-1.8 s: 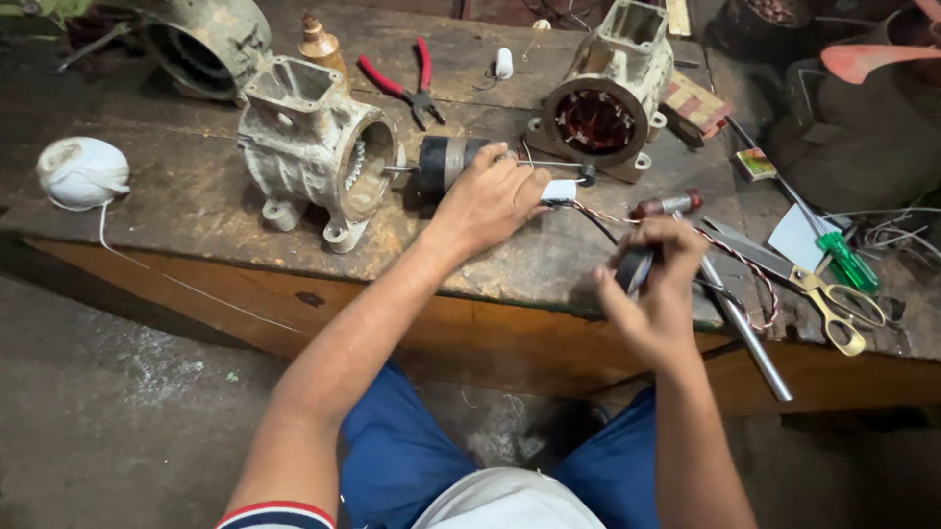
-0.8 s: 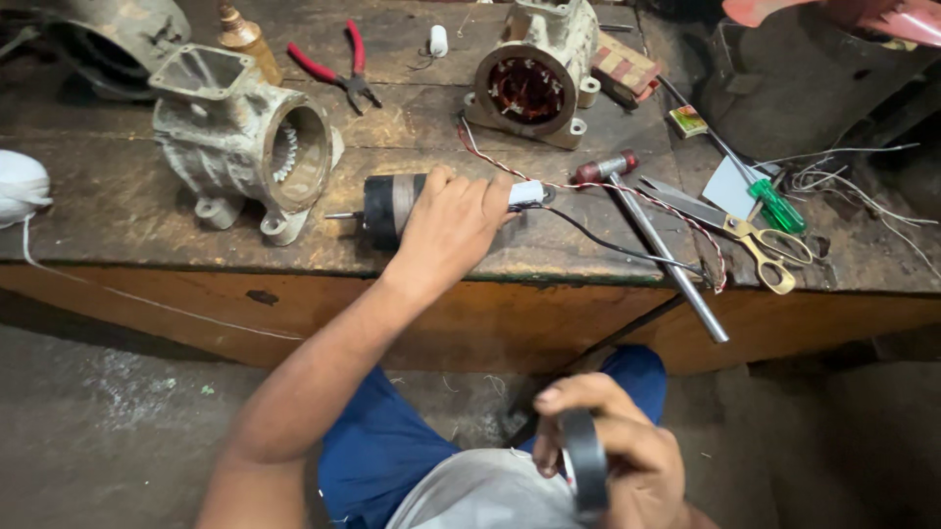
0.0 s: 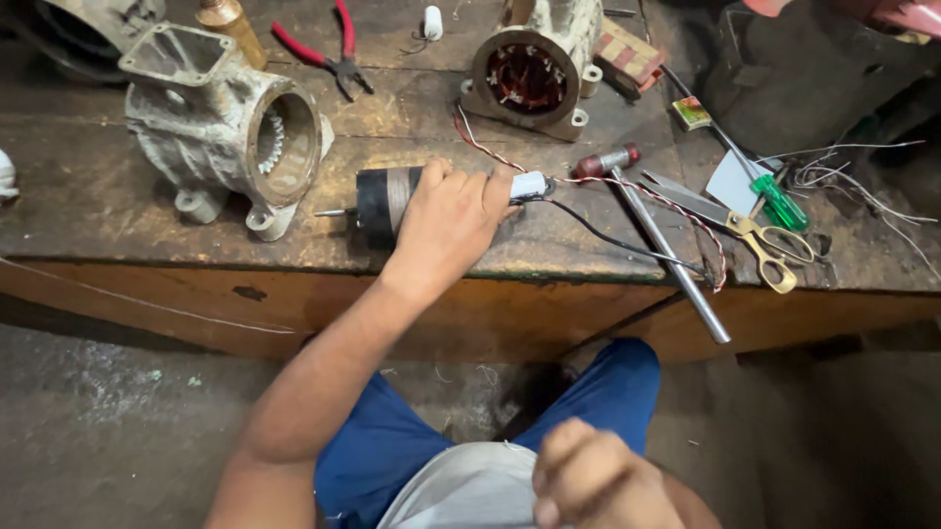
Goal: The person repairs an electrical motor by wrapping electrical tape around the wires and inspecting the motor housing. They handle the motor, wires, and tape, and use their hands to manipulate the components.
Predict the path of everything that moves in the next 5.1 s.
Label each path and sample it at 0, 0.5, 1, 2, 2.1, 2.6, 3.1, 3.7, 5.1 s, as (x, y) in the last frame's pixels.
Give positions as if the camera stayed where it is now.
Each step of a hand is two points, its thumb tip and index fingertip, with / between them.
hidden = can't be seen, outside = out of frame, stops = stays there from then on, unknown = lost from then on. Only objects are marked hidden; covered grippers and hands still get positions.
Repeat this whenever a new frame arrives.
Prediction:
black cylindrical motor with capacitor and wires: (404, 203) (407, 204) (404, 206) (394, 199) (393, 197) (394, 190) (397, 191) (398, 189) (394, 182)
roll of black electrical tape: hidden hidden hidden hidden hidden hidden (538, 287) (513, 223) (510, 235)
left hand: (512, 213)/(503, 162) (512, 212)/(503, 161) (509, 215)/(502, 167) (494, 221)/(488, 181) (496, 225)/(487, 188) (494, 216)/(483, 185) (491, 216)/(493, 190) (494, 215)/(496, 182) (498, 218)/(487, 197)
right hand: outside outside outside outside outside outside (546, 306)/(570, 296) (513, 236)/(529, 226) (513, 250)/(528, 237)

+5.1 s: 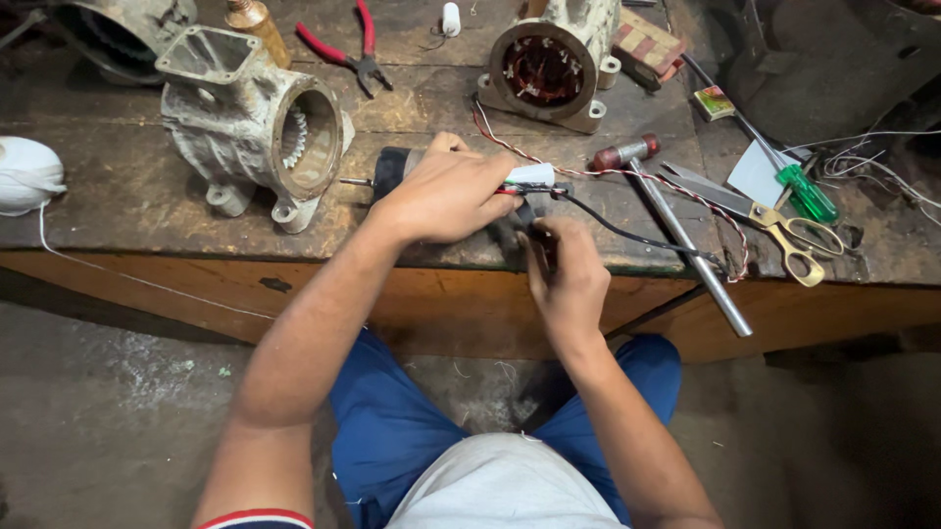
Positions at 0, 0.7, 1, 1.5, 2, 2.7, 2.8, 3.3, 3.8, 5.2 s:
black cylindrical motor with capacitor and wires: (412, 168) (413, 167) (409, 166) (408, 167) (408, 173) (413, 170) (413, 170) (407, 179) (417, 186) (406, 175)
roll of black electrical tape: (526, 220) (537, 220) (573, 433) (570, 412) (568, 394) (526, 208) (526, 208) (523, 218) (553, 168) (550, 202)
left hand: (515, 203)/(504, 183) (508, 201)/(498, 183) (504, 199)/(511, 179) (531, 186)/(508, 170) (529, 185)/(512, 183) (526, 181)/(505, 171) (527, 182)/(508, 169) (524, 192)/(494, 180) (524, 211)/(504, 193) (519, 188)/(496, 174)
right hand: (529, 236)/(544, 222) (536, 238)/(560, 227) (565, 423)/(588, 420) outside (575, 407)/(587, 382) (519, 216)/(546, 215) (515, 214)/(542, 212) (517, 231)/(546, 228) (566, 173)/(576, 162) (530, 197)/(561, 194)

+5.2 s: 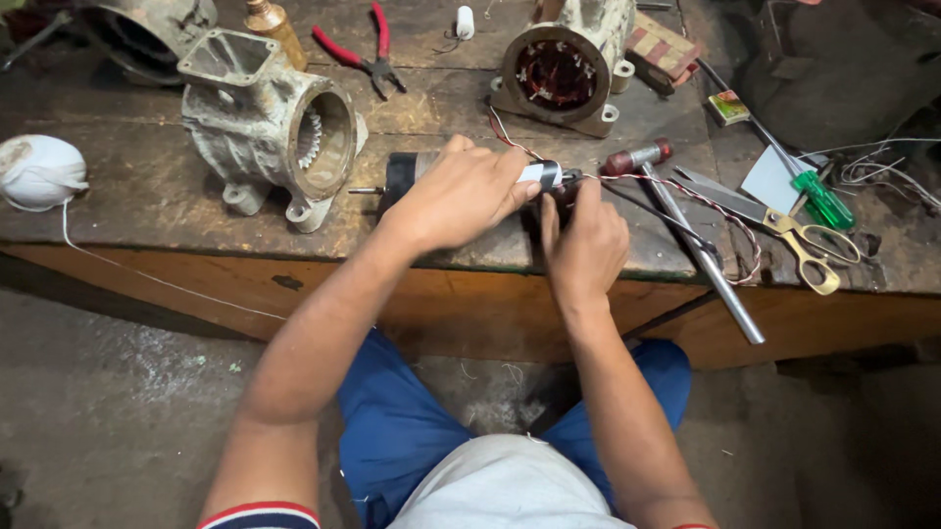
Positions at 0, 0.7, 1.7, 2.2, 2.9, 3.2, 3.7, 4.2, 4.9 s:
black cylindrical motor with capacitor and wires: (422, 176) (419, 181) (424, 187) (427, 190) (428, 196) (429, 202) (421, 173) (445, 183) (446, 179)
roll of black electrical tape: (565, 206) (555, 211) (548, 205) (541, 152) (523, 147) (504, 162) hidden hidden hidden
left hand: (534, 191)/(512, 177) (533, 185)/(506, 176) (523, 189)/(513, 183) (520, 216)/(503, 208) (525, 205)/(509, 183) (524, 218)/(515, 184) (514, 197)/(504, 166) (508, 218)/(497, 216) (513, 213)/(497, 209)
right hand: (545, 200)/(576, 198) (537, 208)/(563, 188) (550, 223)/(577, 210) (508, 142)/(539, 133) (554, 175)/(545, 137) (538, 195)/(516, 157) (531, 214)/(525, 150) (534, 211)/(526, 152) (534, 207)/(528, 166)

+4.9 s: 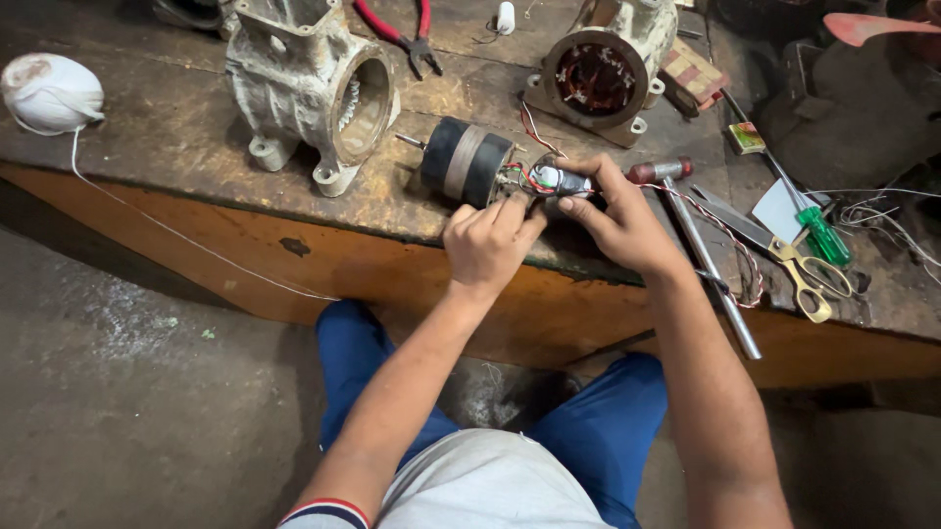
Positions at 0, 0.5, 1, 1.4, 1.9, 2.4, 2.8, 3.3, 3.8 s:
black cylindrical motor with capacitor and wires: (479, 166) (477, 164) (465, 175) (465, 180) (459, 164) (453, 157) (468, 164) (451, 158) (449, 150)
roll of black electrical tape: hidden (542, 222) (513, 268) (482, 269) (537, 191) (548, 163) (544, 203) (548, 163) (540, 154)
left hand: (538, 208)/(524, 202) (539, 252)/(528, 231) (516, 298)/(503, 281) (494, 294)/(474, 292) (548, 222)/(525, 205) (558, 181)/(534, 174) (548, 226)/(529, 217) (557, 166)/(537, 171) (549, 161)/(530, 140)
right hand: (562, 205)/(561, 164) (568, 196)/(573, 161) (565, 212)/(544, 185) (568, 209)/(547, 184) (555, 218)/(555, 207) (548, 230)/(550, 194) (551, 229)/(553, 208) (556, 227)/(545, 213) (556, 226)/(543, 210)

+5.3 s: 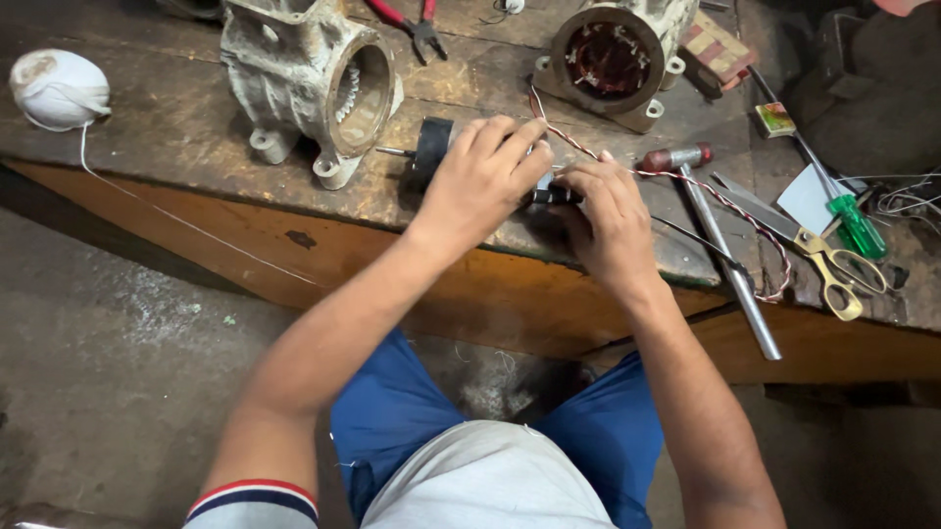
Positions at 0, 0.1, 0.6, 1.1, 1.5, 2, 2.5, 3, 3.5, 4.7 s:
black cylindrical motor with capacitor and wires: (447, 156) (447, 156) (452, 147) (450, 152) (447, 149) (513, 152) (510, 149) (514, 140) (515, 143) (458, 147)
roll of black electrical tape: (535, 150) (532, 151) hidden hidden hidden hidden hidden (549, 186) (546, 182) (545, 124)
left hand: (526, 168)/(541, 144) (534, 165)/(543, 143) (521, 156)/(541, 132) (511, 155)/(527, 133) (500, 194)/(534, 141) (518, 180)/(526, 135) (539, 185)/(533, 142) (552, 151)/(538, 127) (552, 162)/(542, 129) (537, 188)/(539, 148)
right hand: (555, 206)/(563, 180) (557, 206)/(562, 178) (559, 206)/(555, 172) (563, 208)/(553, 175) (565, 205)/(554, 173) (561, 176)/(555, 145) (564, 173)/(557, 138) (522, 174)/(561, 179) (540, 188)/(567, 172) (543, 112)/(546, 109)

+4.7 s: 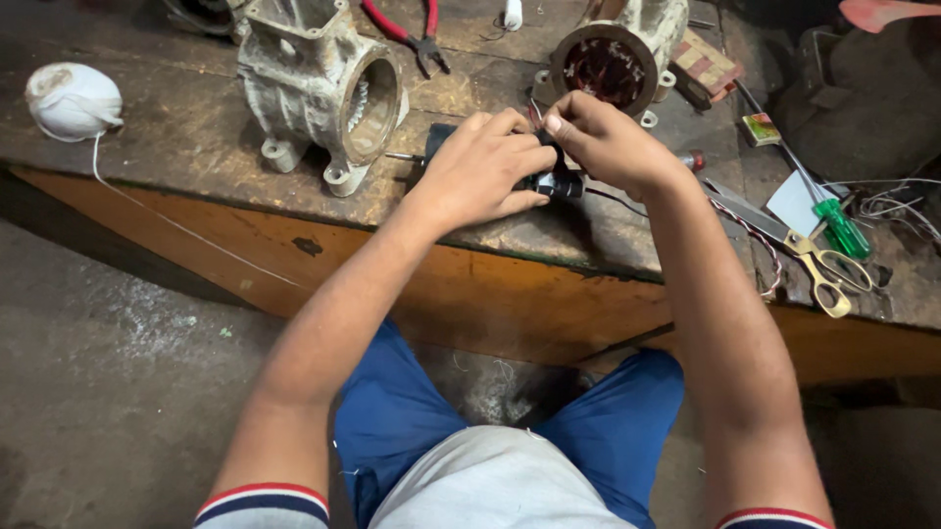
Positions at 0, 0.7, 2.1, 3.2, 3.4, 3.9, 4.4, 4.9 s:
black cylindrical motor with capacitor and wires: (468, 162) (467, 163) (518, 168) (521, 154) (521, 158) (471, 151) (472, 159) (465, 144)
roll of black electrical tape: (550, 141) (555, 156) (576, 208) (574, 198) (575, 201) (565, 211) (560, 221) hidden
left hand: (543, 201)/(545, 164) (539, 210)/(534, 169) (543, 197)/(545, 160) (550, 180)/(542, 143) (551, 185)/(545, 145) (577, 173)/(558, 160) (585, 181)/(553, 169) (559, 206)/(546, 161)
right hand: (548, 130)/(551, 128) (558, 133)/(558, 132) (566, 207)/(595, 198) (564, 223)/(590, 220) (563, 220)/(590, 211) (568, 191)/(575, 202) (564, 203)/(576, 185) (488, 391)/(492, 358)

